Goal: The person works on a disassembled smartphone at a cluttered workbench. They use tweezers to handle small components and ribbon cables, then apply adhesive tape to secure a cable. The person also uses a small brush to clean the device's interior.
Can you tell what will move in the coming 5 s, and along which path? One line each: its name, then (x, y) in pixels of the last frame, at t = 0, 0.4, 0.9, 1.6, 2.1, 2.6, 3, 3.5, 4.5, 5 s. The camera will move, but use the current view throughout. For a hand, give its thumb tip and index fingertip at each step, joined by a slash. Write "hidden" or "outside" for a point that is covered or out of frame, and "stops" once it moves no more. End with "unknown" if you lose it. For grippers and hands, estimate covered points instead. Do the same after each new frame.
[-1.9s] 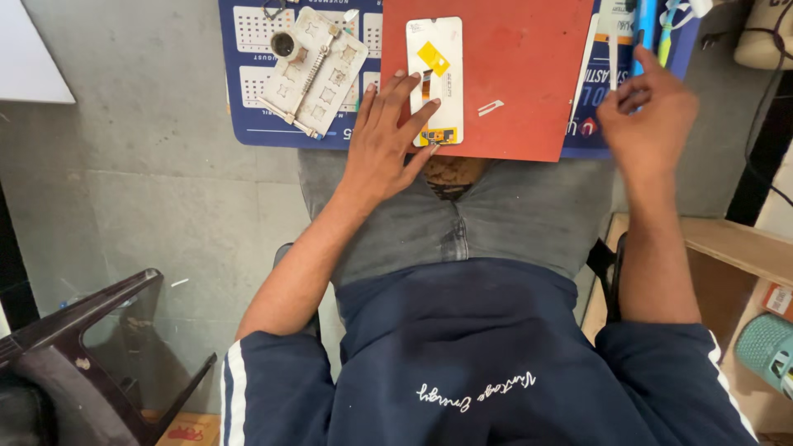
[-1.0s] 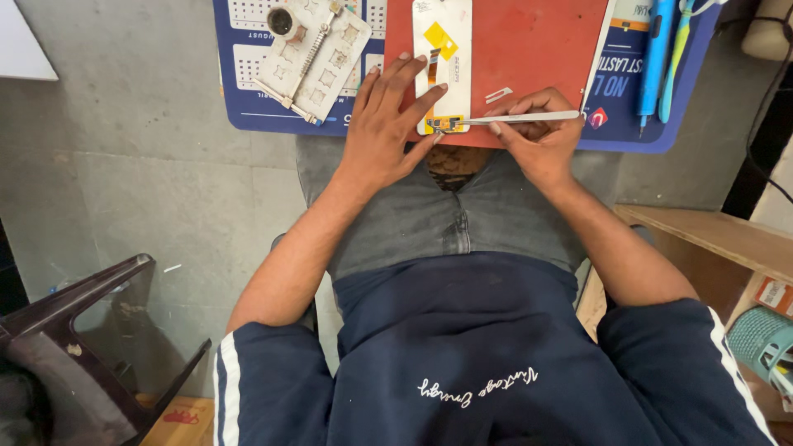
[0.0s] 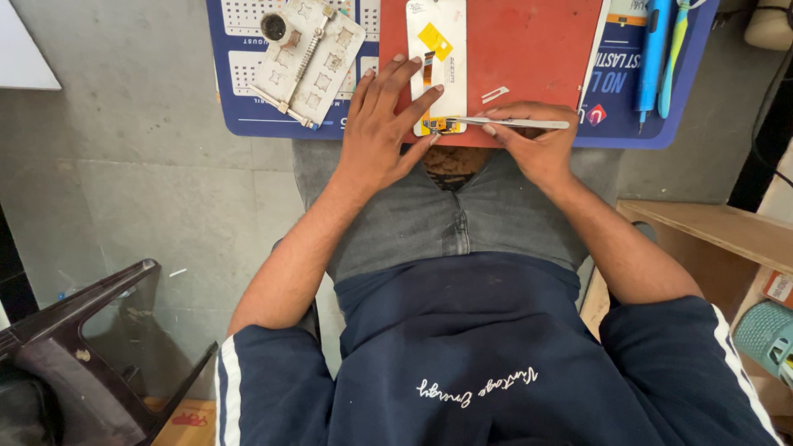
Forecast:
phone display panel with orange ribbon cable: (437, 67) (441, 63) (445, 60) (449, 60) (452, 59) (453, 58) (455, 58) (457, 56) (464, 52) (462, 52)
metal tweezers: (511, 123) (514, 122) (516, 126) (518, 127) (528, 124) (529, 126) (521, 130) (531, 122) stops
right hand: (489, 122)/(491, 113) (491, 127)/(491, 115) (496, 131)/(494, 118) (500, 132)/(496, 121) (504, 127)/(505, 118) (504, 128)/(506, 119) (502, 134)/(501, 121) (513, 127)/(509, 115) (521, 122)/(519, 111) (520, 122)/(517, 111)

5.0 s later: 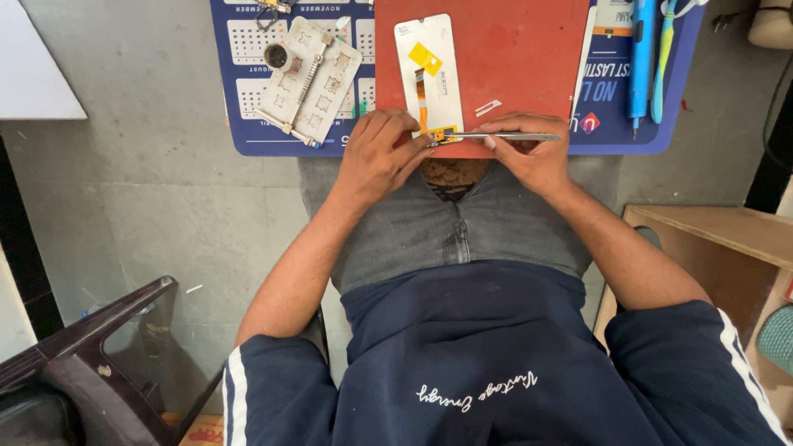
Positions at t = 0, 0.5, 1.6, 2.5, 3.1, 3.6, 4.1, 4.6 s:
phone display panel with orange ribbon cable: (429, 78) (429, 77) (430, 77) (435, 80) (444, 81) stops
metal tweezers: (502, 136) (502, 132) (503, 136) (507, 139) (519, 135) stops
left hand: (429, 154)/(427, 139) (428, 153)/(427, 138) (429, 152)/(434, 139) (438, 152)/(443, 124) (453, 146)/(452, 134) (454, 143)/(454, 137) (452, 142)/(452, 138) (414, 65)/(409, 63)
right hand: (489, 138)/(485, 128) (488, 135)/(485, 124) (488, 139)/(482, 128) (497, 141)/(491, 133) (504, 137)/(499, 130) stops

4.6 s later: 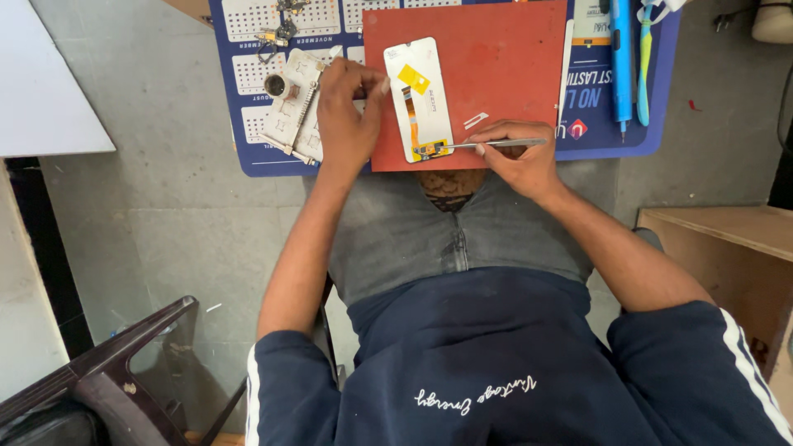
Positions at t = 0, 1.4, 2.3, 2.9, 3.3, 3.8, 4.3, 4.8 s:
metal tweezers: (496, 144) (521, 117) (523, 122) (532, 115) (616, 86) (549, 128) (514, 131) (533, 87)
left hand: (386, 87)/(381, 86) (412, 41)/(405, 35) (414, 42)/(420, 34) (420, 38)/(414, 16) (417, 37)/(401, 16) (421, 45)/(407, 26) (394, 50)/(388, 27) (413, 127)/(402, 108)
right hand: (481, 147)/(475, 140) (481, 141)/(476, 134) (481, 141)/(476, 134) (483, 140)/(478, 132) (545, 97)/(529, 105) (491, 137)/(476, 118) (484, 135)/(494, 125) (526, 97)/(522, 90)

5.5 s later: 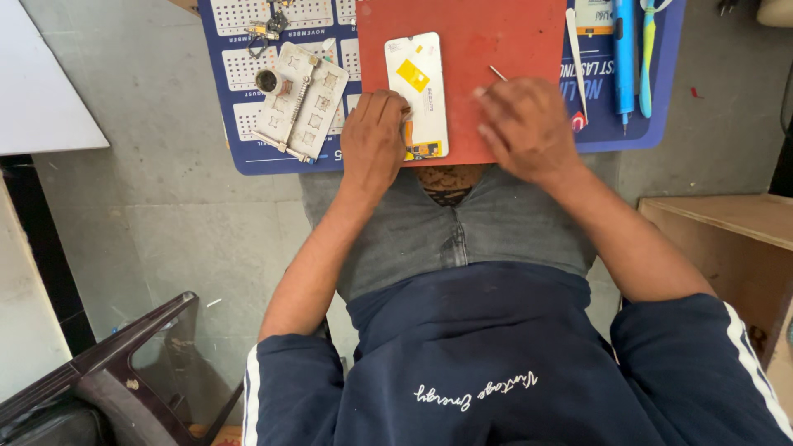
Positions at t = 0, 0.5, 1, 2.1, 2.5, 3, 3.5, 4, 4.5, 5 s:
left hand: (403, 115)/(402, 111) (409, 131)/(408, 119) (410, 152)/(411, 130) (412, 157)/(412, 157) (415, 158)/(416, 155) (410, 155)/(415, 150) (409, 162)/(416, 154) stops
right hand: (481, 129)/(476, 95) (450, 170)/(438, 135) (448, 173)/(438, 138) (447, 168)/(435, 137) (448, 168)/(437, 137) (450, 168)/(439, 138) (449, 168)/(439, 136) (449, 168)/(438, 136) (444, 151)/(442, 141) (436, 153)/(433, 149)

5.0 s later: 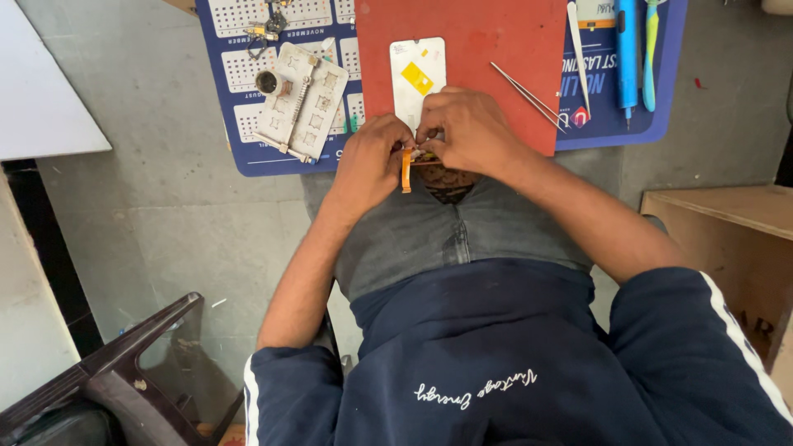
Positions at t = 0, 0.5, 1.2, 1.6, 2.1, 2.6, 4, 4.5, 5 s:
phone display panel with orange ribbon cable: (418, 94) (421, 90) (420, 77) (420, 88) (424, 115) (435, 120) (390, 118) (391, 122) (390, 130)
left hand: (399, 154)/(405, 146) (406, 160)/(404, 152) (400, 154)/(406, 146) (393, 156)/(398, 150) (424, 178)/(406, 110) (427, 150)/(418, 78) (462, 158)/(463, 94) (469, 162)/(462, 93) (469, 166)/(464, 105)
right hand: (430, 146)/(427, 142) (428, 139)/(428, 136) (415, 130)/(424, 125) (416, 168)/(423, 144) (442, 153)/(441, 139) (459, 93)/(464, 80) (504, 56)/(494, 32) (503, 64)/(489, 44) (501, 69)/(486, 50)

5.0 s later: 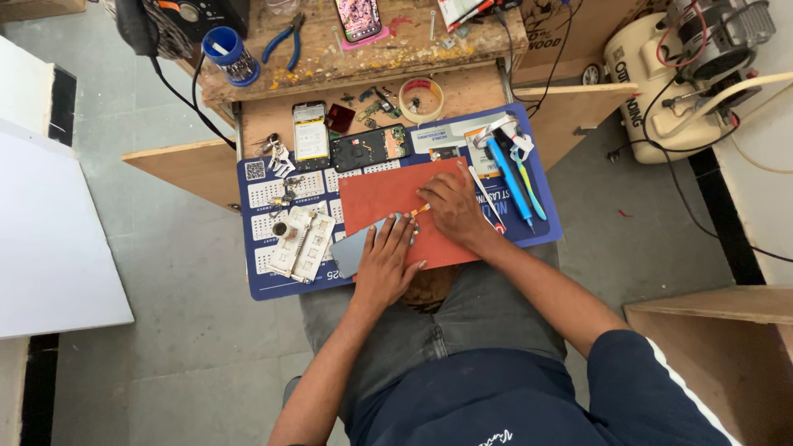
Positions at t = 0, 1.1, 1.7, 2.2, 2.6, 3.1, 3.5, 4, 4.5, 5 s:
left hand: (423, 261)/(411, 221) (423, 266)/(410, 224) (384, 267)/(366, 226) (379, 265)/(378, 239) (381, 265)/(382, 240) (377, 263)/(384, 237) (378, 262)/(384, 237) (376, 257)/(385, 231) (384, 259)/(387, 231) (389, 263)/(390, 230)

